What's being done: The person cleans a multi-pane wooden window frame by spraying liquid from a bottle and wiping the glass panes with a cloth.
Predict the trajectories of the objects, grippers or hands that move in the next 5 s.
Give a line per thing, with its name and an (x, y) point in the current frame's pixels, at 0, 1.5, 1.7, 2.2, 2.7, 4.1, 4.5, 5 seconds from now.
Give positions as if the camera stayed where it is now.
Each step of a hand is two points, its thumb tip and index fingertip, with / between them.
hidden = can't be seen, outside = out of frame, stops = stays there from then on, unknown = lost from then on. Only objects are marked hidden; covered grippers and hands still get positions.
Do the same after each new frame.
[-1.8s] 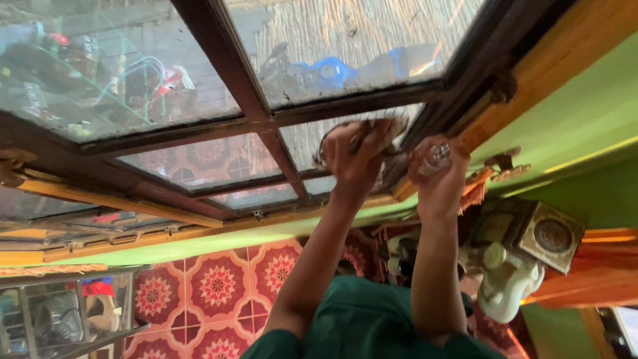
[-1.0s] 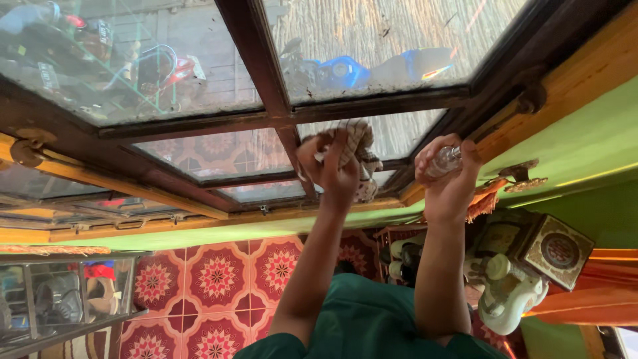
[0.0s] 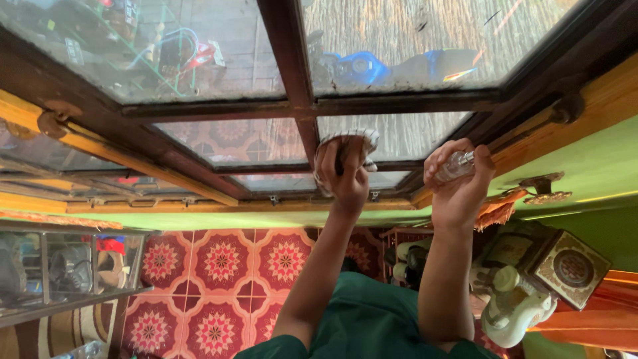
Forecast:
checkered cleaning cloth: (346, 157) (331, 179) (335, 173) (337, 177) (390, 169) (384, 169) (402, 155) (395, 172)
small clear spray bottle: (456, 166) (419, 166) (421, 167) (440, 166) (478, 174) (485, 180) (488, 184) (499, 188)
left hand: (351, 154)/(358, 140) (347, 170)/(342, 162) (347, 166)/(346, 158) (339, 171)/(339, 169) (389, 165)/(391, 165) (405, 166)/(400, 166) (416, 151)/(420, 141) (405, 170)/(416, 162)
right hand: (485, 147)/(448, 163) (447, 145)/(415, 162) (447, 147)/(415, 165) (471, 147)/(431, 168) (514, 159)/(466, 173) (523, 160)/(478, 178) (524, 172)/(483, 180) (544, 174)/(497, 179)

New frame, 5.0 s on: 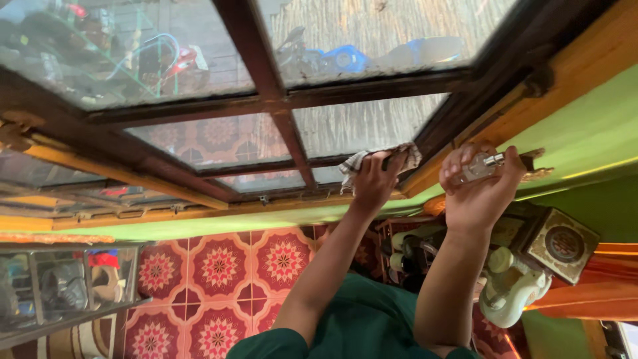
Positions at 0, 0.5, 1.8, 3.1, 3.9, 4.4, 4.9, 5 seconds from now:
checkered cleaning cloth: (381, 163) (361, 166) (213, 271) (161, 202) (184, 183) (187, 180) (164, 169) (165, 172)
small clear spray bottle: (477, 168) (463, 174) (286, 254) (223, 196) (258, 195) (249, 192) (252, 187) (254, 186)
left hand: (390, 161)/(400, 152) (375, 163)/(379, 154) (204, 274)/(198, 257) (152, 196)/(140, 186) (189, 186)/(165, 168) (213, 175)/(200, 164) (182, 170)/(168, 153) (186, 165)/(172, 154)
right hand: (519, 150)/(475, 159) (495, 154)/(453, 172) (303, 237)/(284, 250) (228, 182)/(223, 191) (269, 179)/(259, 186) (261, 175)/(246, 189) (264, 170)/(248, 183) (266, 170)/(250, 184)

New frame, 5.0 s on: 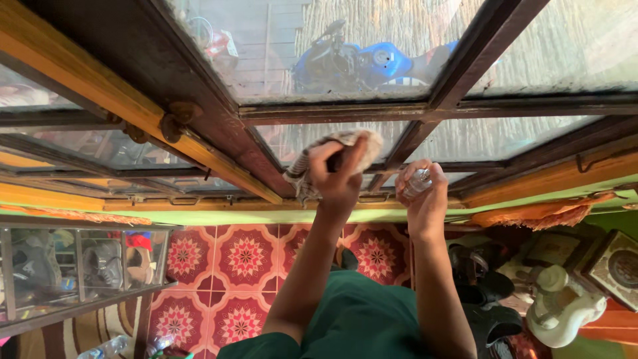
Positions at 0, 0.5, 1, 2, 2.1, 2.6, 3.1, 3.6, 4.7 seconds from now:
checkered cleaning cloth: (334, 159) (330, 175) (337, 183) (343, 176) (347, 172) (347, 173) (365, 151) (341, 157) (359, 156)
small clear spray bottle: (418, 182) (426, 178) (430, 178) (432, 180) (431, 178) (423, 184) (430, 185) (422, 183) (427, 187)
left hand: (349, 153)/(356, 140) (349, 182)/(361, 169) (371, 184)/(377, 169) (365, 174)/(376, 157) (367, 168)/(377, 152) (370, 165)/(383, 154) (383, 151)/(400, 127) (352, 154)/(365, 134) (382, 151)/(402, 131)
right hand: (437, 165)/(412, 179) (446, 163)/(420, 176) (453, 163)/(426, 174) (458, 169)/(428, 177) (458, 168)/(428, 176) (449, 172)/(419, 181) (457, 172)/(425, 179) (448, 168)/(418, 179) (454, 173)/(421, 183)

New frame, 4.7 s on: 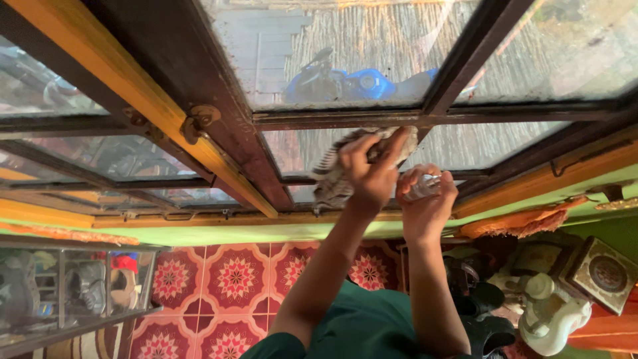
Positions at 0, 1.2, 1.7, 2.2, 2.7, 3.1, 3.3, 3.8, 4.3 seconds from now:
checkered cleaning cloth: (359, 160) (337, 166) (327, 167) (326, 167) (321, 166) (317, 148) (318, 151) (386, 148) (338, 153)
small clear spray bottle: (425, 186) (427, 195) (400, 200) (374, 210) (367, 212) (370, 211) (380, 210) (439, 216) (423, 205)
left hand: (380, 154)/(399, 134) (336, 166)/(337, 149) (318, 160)/(307, 146) (312, 161)/(303, 142) (310, 158)/(297, 143) (321, 150)/(309, 129) (329, 157)/(329, 133) (400, 150)/(418, 130) (345, 154)/(338, 139)
right hand: (449, 173)/(418, 183) (465, 180)/(430, 191) (429, 185)/(394, 199) (397, 195)/(368, 207) (391, 198)/(363, 209) (395, 197)/(368, 206) (406, 197)/(375, 207) (473, 208)/(439, 210) (457, 193)/(428, 197)

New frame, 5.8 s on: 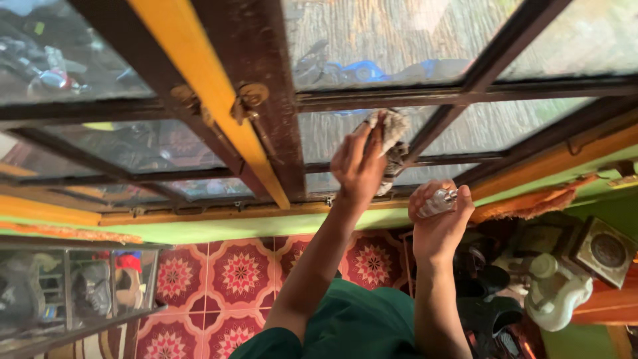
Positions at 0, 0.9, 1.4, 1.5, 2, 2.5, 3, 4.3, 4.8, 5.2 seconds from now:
checkered cleaning cloth: (385, 142) (396, 141) (407, 144) (390, 145) (339, 162) (345, 170) (344, 167) (374, 170) (322, 172) (390, 171)
small clear spray bottle: (438, 202) (431, 197) (456, 206) (444, 203) (404, 206) (419, 206) (428, 202) (424, 219) (416, 212) (451, 222)
left hand: (378, 134)/(381, 119) (390, 133)/(390, 122) (390, 147)/(406, 123) (378, 149)/(390, 124) (326, 161)/(314, 144) (334, 157)/(321, 148) (334, 157)/(323, 149) (365, 163)/(380, 150) (323, 173)/(315, 160) (388, 167)/(395, 152)
right hand: (466, 186)/(433, 198) (458, 183)/(426, 193) (486, 194)/(455, 201) (473, 191)/(440, 200) (428, 188)/(400, 204) (445, 188)/(414, 202) (453, 186)/(424, 199) (452, 205)/(422, 214) (444, 198)/(417, 206) (484, 210)/(448, 216)

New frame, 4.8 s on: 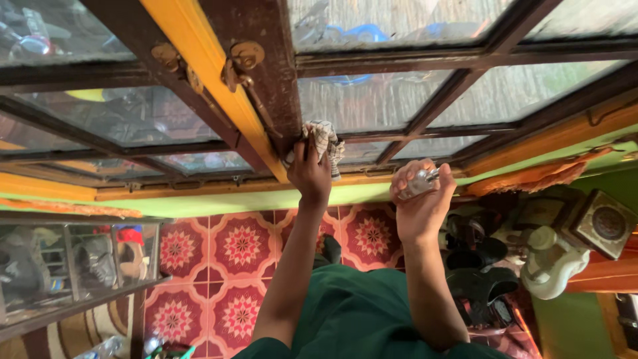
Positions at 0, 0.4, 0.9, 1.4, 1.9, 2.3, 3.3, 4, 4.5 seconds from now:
checkered cleaning cloth: (320, 145) (390, 141) (395, 147) (322, 159) (292, 193) (292, 194) (350, 136) (362, 134) (377, 103)
small clear spray bottle: (419, 182) (456, 191) (462, 186) (404, 183) (334, 158) (345, 188) (407, 153) (426, 143) (437, 138)
left hand: (320, 146)/(312, 131) (389, 138)/(396, 121) (390, 163)/(402, 133) (323, 168)/(321, 141) (278, 195)/(266, 179) (289, 199)/(277, 180) (334, 132)/(323, 116) (343, 132)/(334, 129) (348, 91)/(340, 79)
right hand: (449, 166)/(420, 175) (490, 178)/(452, 186) (498, 174)/(458, 181) (428, 164)/(402, 178) (340, 139)/(330, 154) (358, 169)/(343, 183) (417, 134)/(400, 151) (436, 121)/(419, 139) (449, 115)/(428, 136)

